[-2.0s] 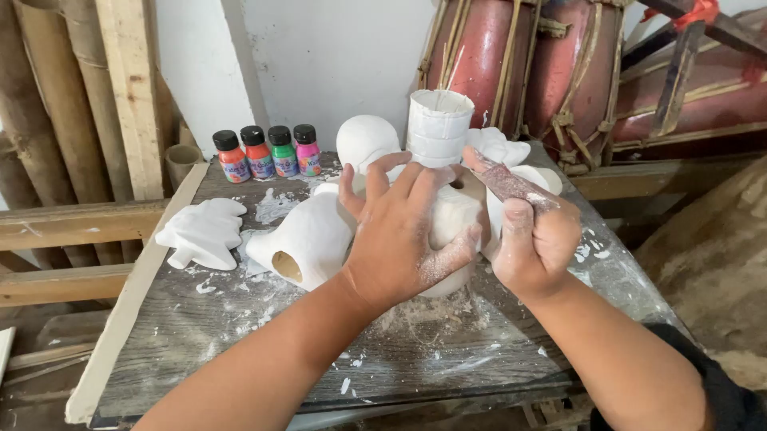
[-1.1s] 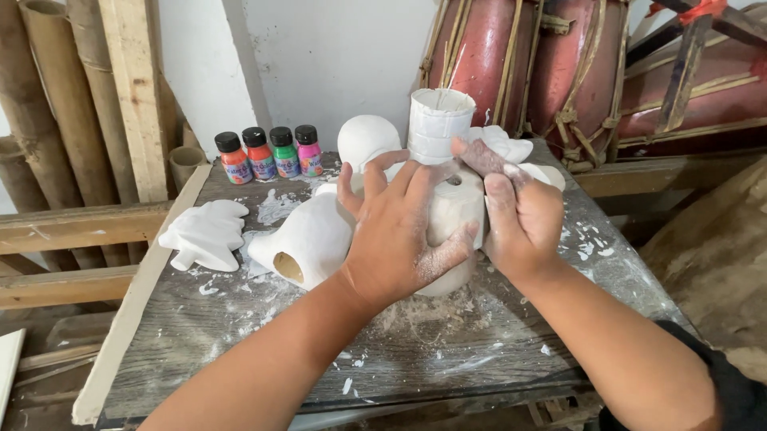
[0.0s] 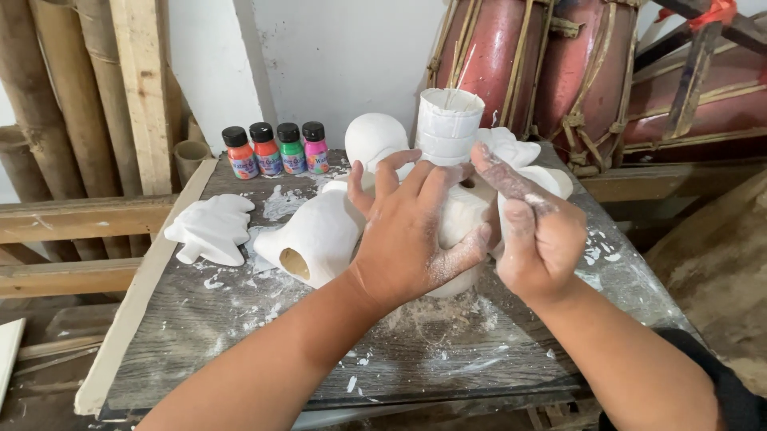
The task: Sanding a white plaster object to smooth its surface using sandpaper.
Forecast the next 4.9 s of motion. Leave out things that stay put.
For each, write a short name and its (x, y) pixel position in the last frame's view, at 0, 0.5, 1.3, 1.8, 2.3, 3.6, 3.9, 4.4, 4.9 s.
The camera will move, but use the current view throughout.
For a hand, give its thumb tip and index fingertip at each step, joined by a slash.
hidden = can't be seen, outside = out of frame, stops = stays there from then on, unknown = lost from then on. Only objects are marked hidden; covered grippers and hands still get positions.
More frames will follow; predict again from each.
reddish-brown sandpaper: (507, 182) (515, 182) (503, 176) (497, 170) (488, 155) (490, 173) (493, 179) (495, 171) (493, 172)
left hand: (488, 235)/(465, 172) (484, 226)/(458, 167) stops
right hand: (514, 200)/(484, 160) (526, 203)/(497, 158) (509, 199)/(487, 155) (504, 190)/(481, 150) (502, 174)/(471, 155) (500, 196)/(478, 155) (507, 204)/(483, 159) (504, 195)/(482, 153) (504, 196)/(482, 154)

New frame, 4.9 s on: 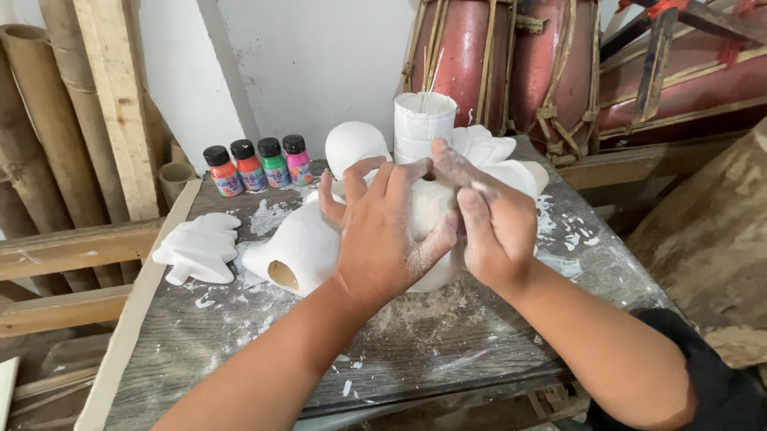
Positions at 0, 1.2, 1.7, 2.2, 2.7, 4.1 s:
reddish-brown sandpaper: (457, 170) (468, 171) (466, 174) (454, 159) (471, 157) (479, 174)
right hand: (467, 191)/(446, 153) (479, 188)/(446, 154) (478, 192)/(444, 154) (467, 175)/(435, 150) (489, 171)/(459, 142) (491, 191)/(453, 160)

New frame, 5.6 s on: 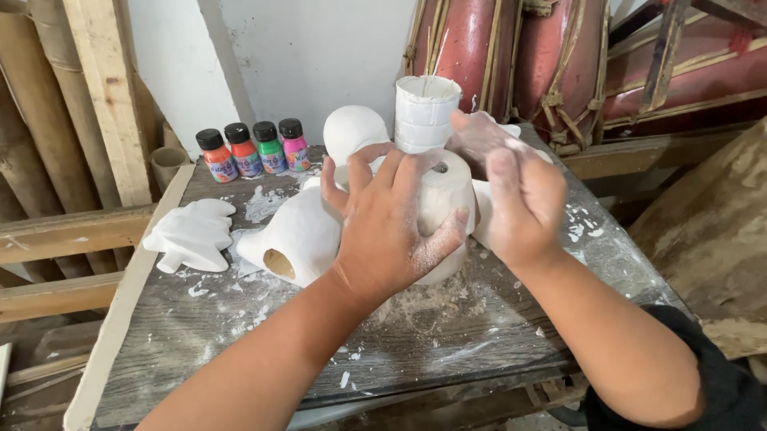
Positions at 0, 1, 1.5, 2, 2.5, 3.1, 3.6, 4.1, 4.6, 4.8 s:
reddish-brown sandpaper: (479, 140) (477, 156) (464, 129) (467, 138) (471, 173) (477, 158) (460, 164) (473, 166) (473, 177) (462, 158)
left hand: (461, 216)/(440, 165) (467, 220)/(436, 169) (447, 201)/(422, 146) (461, 208)/(409, 157) (465, 213)/(411, 164) (458, 208)/(414, 162) (462, 213)/(411, 163) (458, 210)/(411, 161) (459, 205)/(410, 167) (460, 213)/(412, 164)
right hand: (495, 154)/(465, 122) (493, 173)/(454, 144) (481, 140)/(445, 132) (466, 152)/(453, 165) (479, 199)/(446, 168) (487, 175)/(455, 135) (473, 189)/(439, 156) (489, 187)/(479, 217) (491, 187)/(449, 164) (472, 181)/(488, 224)

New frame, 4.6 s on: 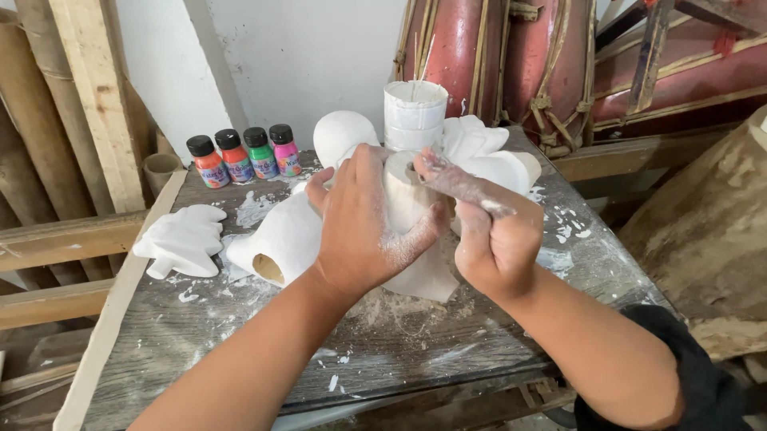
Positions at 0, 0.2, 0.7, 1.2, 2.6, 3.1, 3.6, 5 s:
reddish-brown sandpaper: (453, 181) (444, 162) (448, 168) (449, 170) (445, 175) (434, 175) (458, 169) (440, 177)
right hand: (470, 190)/(429, 168) (453, 184)/(471, 227) (462, 184)/(432, 150) (461, 184)/(435, 154) (455, 193)/(430, 167) (442, 203)/(418, 170) (464, 186)/(442, 153) (442, 194)/(424, 167)

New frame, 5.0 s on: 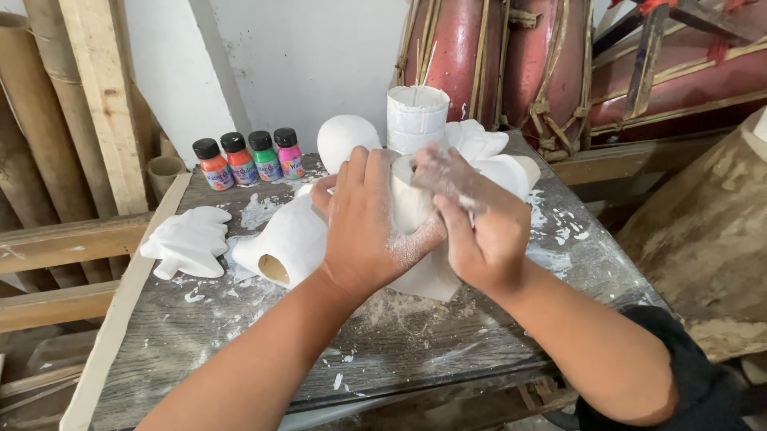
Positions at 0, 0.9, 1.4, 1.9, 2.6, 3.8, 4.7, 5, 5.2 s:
reddish-brown sandpaper: (443, 178) (439, 178) (443, 173) (447, 171) (432, 188) (439, 182) (447, 167) (457, 160) (441, 175)
right hand: (445, 195)/(428, 169) (444, 199)/(422, 174) (445, 190)/(425, 167) (450, 184)/(427, 166) (438, 216)/(413, 198) (442, 201)/(432, 178) (451, 179)/(436, 157) (454, 175)/(444, 147) (441, 194)/(430, 177)

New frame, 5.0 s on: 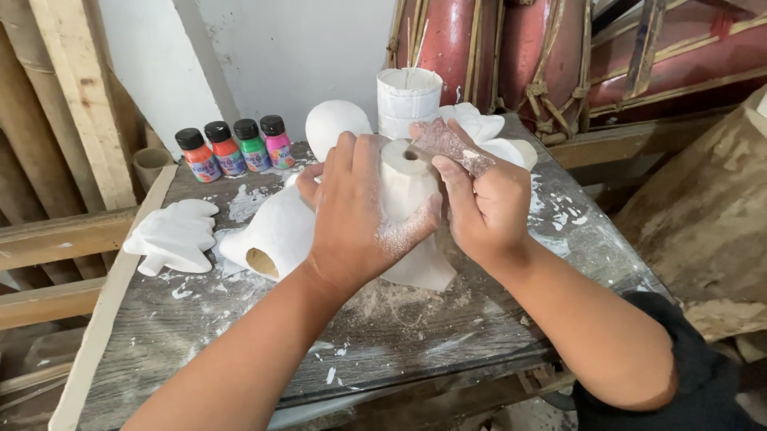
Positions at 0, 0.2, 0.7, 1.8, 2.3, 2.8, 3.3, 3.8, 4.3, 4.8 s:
reddish-brown sandpaper: (448, 144) (431, 161) (428, 167) (428, 172) (435, 167) (445, 153) (442, 145) (434, 164) (434, 169) (445, 154)
right hand: (445, 160)/(435, 130) (431, 181)/(420, 163) (437, 185)/(410, 159) (437, 191)/(411, 167) (441, 181)/(421, 157) (447, 167)/(434, 146) (444, 158)/(429, 132) (437, 180)/(432, 159) (436, 187)/(424, 161) (446, 171)/(446, 135)

